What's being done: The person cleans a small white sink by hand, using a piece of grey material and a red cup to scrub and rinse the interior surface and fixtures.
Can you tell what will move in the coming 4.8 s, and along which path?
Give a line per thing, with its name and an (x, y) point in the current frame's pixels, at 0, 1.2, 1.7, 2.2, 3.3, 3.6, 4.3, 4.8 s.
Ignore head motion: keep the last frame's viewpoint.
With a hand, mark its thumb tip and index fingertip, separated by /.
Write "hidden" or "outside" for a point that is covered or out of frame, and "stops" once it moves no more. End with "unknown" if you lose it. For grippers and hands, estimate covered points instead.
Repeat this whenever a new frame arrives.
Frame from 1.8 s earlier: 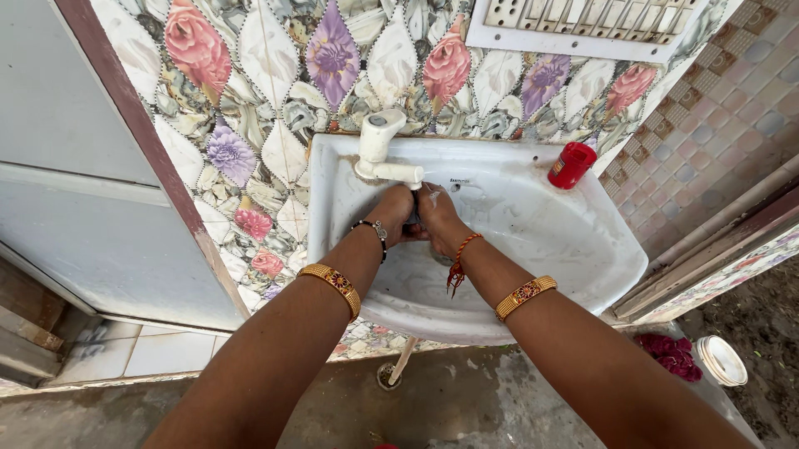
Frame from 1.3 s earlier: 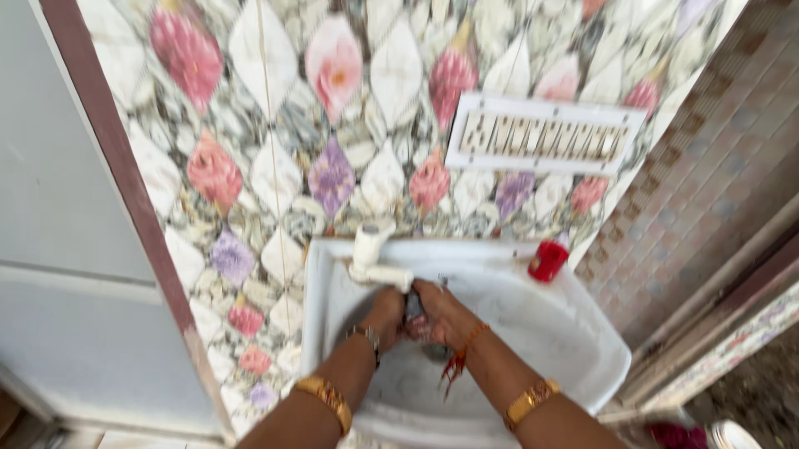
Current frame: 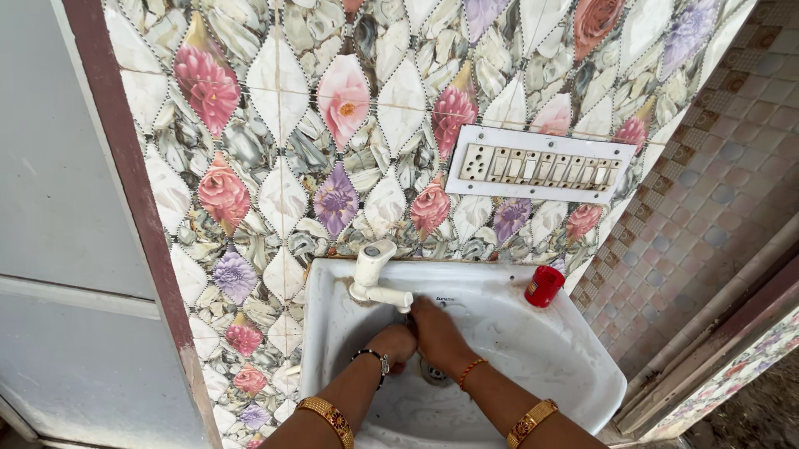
small grey scrubbing cloth: (409, 324) (436, 361) (413, 366) (489, 392) (437, 378) (398, 376) (384, 355) (414, 316)
left hand: (408, 339)/(414, 340) (405, 350)/(420, 341) (407, 342)/(426, 323) (415, 337)/(427, 330) (395, 334)/(404, 330) (385, 335)/(397, 332) (379, 308)/(384, 305) (387, 312)/(391, 311)
right hand: (410, 322)/(409, 308) (429, 342)/(440, 343) (403, 362)/(405, 361) (487, 395)/(484, 386) (434, 368)/(426, 365) (394, 361)/(388, 349) (386, 332)/(380, 319) (428, 307)/(410, 286)

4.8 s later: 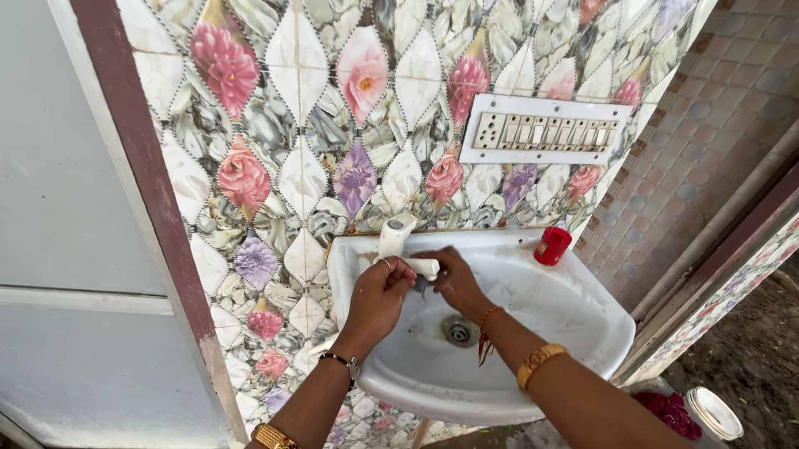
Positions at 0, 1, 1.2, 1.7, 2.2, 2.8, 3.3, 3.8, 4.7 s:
small grey scrubbing cloth: (424, 283) (429, 302) (420, 306) (385, 292) (381, 320) (367, 318) (421, 314) (410, 306) (406, 365)
left hand: (407, 281)/(410, 279) (400, 279)/(404, 273) (399, 276)/(403, 271) (358, 260)/(366, 250) (344, 252)/(355, 242) (343, 259)/(354, 253) (388, 289)/(395, 285) (376, 288)/(387, 276) (373, 294)/(380, 278)
right hand: (436, 272)/(418, 254) (436, 275)/(419, 287) (426, 284)/(417, 289) (382, 267)/(376, 277) (390, 326)/(365, 317) (380, 323)/(357, 315) (424, 315)/(408, 312) (416, 288)/(404, 285) (409, 378)/(394, 361)

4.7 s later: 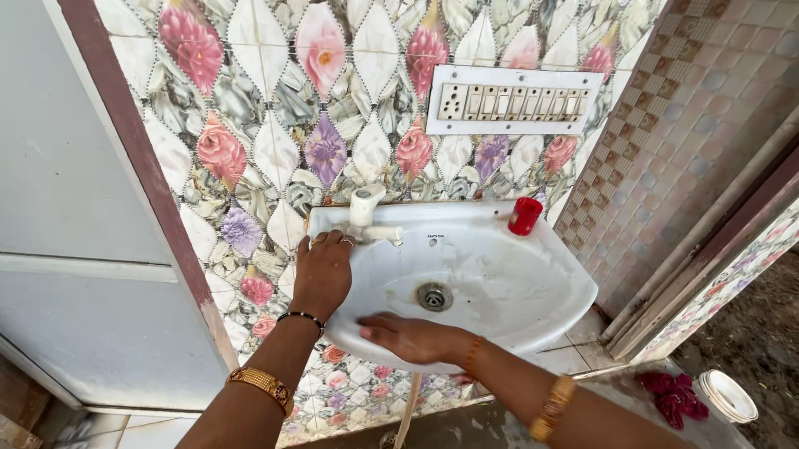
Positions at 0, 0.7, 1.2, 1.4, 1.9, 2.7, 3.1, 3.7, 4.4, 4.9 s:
small grey scrubbing cloth: (368, 323) (395, 294) (369, 300) (400, 269) (402, 274) (387, 261) (339, 193) (333, 159) (396, 268) (397, 262)
left hand: (341, 259)/(351, 246) (340, 258)/(350, 246) (337, 261)/(347, 251) (336, 261)/(347, 252) (341, 254)/(351, 245) (335, 253)/(343, 239) (330, 253)/(332, 228) (334, 251)/(339, 245) (338, 243)/(344, 217) (334, 240)/(342, 218)
right hand: (365, 332)/(361, 322) (377, 322)/(382, 290) (377, 300)/(369, 288) (406, 250)/(395, 256) (394, 258)/(393, 256) (383, 244)/(376, 250) (331, 178)/(330, 194) (322, 142)/(334, 161) (387, 245)/(382, 258) (391, 244)/(384, 253)

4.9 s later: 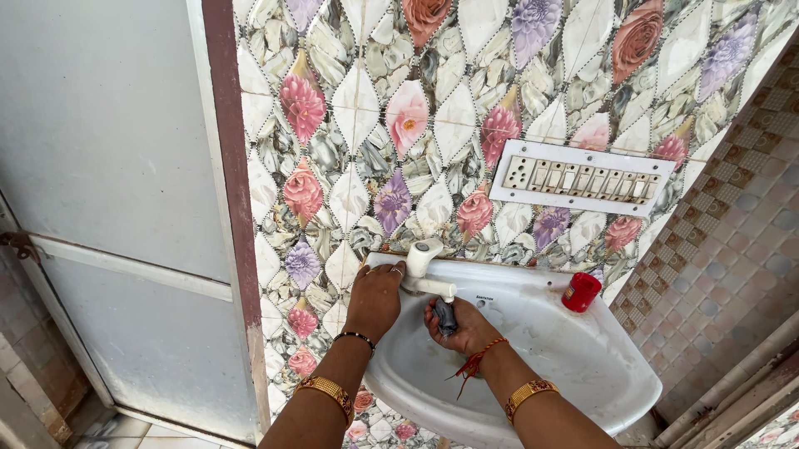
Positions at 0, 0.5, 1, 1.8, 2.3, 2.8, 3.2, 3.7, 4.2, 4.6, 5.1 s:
small grey scrubbing cloth: (444, 316) (473, 250) (412, 243) (439, 332) (443, 324) (441, 320) (457, 277) (490, 300) (492, 313) (434, 357) (517, 402)
left hand: (390, 284)/(401, 264) (390, 285)/(386, 260) (408, 293)/(396, 265) (419, 316)/(396, 282) (422, 317)/(398, 275) (408, 314)/(394, 287) (422, 337)/(421, 310) (425, 343)/(429, 324) (425, 341)/(435, 325) (429, 341)/(440, 335) (419, 337)/(439, 336)
right hand: (440, 297)/(433, 304) (466, 232)/(467, 241) (395, 226)/(393, 236) (422, 315)/(430, 330) (441, 301)/(427, 308) (433, 305)/(435, 315) (459, 255)/(454, 265) (491, 288)/(496, 279) (490, 303)/(499, 303) (434, 364)/(428, 351) (444, 386)/(426, 374)

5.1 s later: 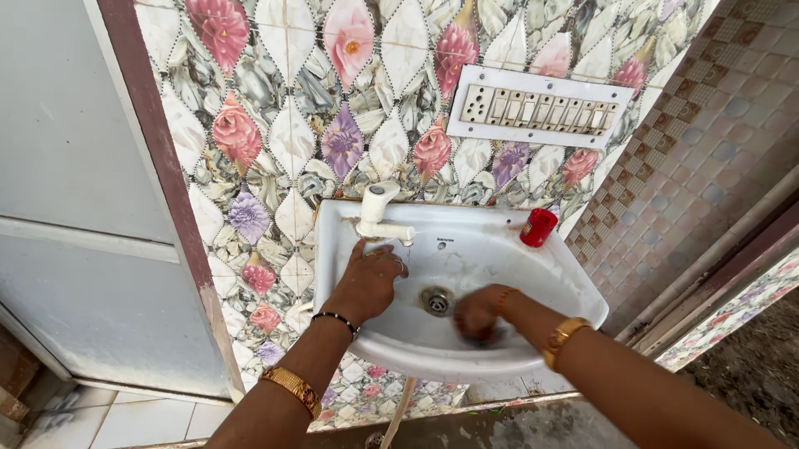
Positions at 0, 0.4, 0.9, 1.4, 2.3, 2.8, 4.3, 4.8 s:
small grey scrubbing cloth: (478, 333) (439, 342) hidden hidden (407, 328) (415, 308) stops
left hand: (381, 281)/(401, 278) (383, 272)/(405, 267) (385, 271)/(404, 270) (387, 280)/(402, 280) (391, 280)/(407, 269) (392, 254)/(402, 254) (365, 316)/(339, 277) (371, 244)/(350, 211)
right hand: (409, 326)/(391, 316) (451, 349)/(429, 346) (386, 348)/(388, 338) (479, 341)/(467, 339) (413, 344)/(403, 321) (417, 243)/(411, 244) (397, 243)/(383, 251) (419, 244)/(410, 239)

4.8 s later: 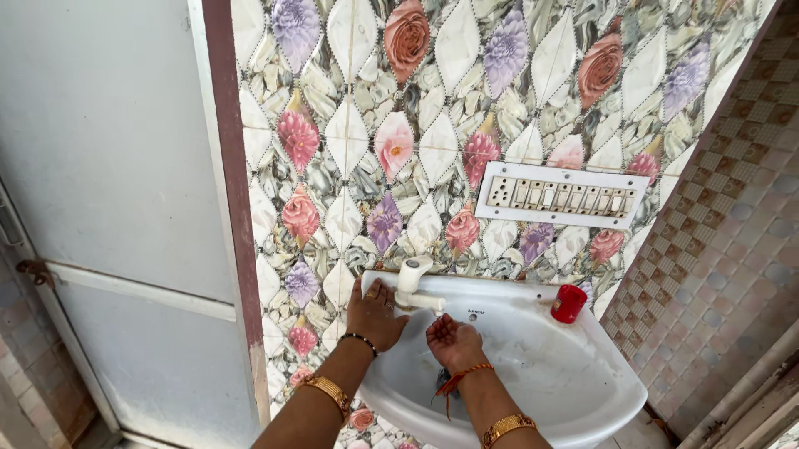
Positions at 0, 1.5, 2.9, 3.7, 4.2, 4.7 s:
left hand: (406, 320)/(388, 290) (390, 314)/(392, 289) (389, 379)/(369, 344) (409, 390)/(389, 362) (471, 433)/outside (438, 410)/(428, 420)
right hand: (453, 324)/(444, 318) (425, 286)/(412, 283) (424, 327)/(413, 330) (439, 327)/(434, 324) (464, 373)/(458, 394) (488, 410)/(498, 426)

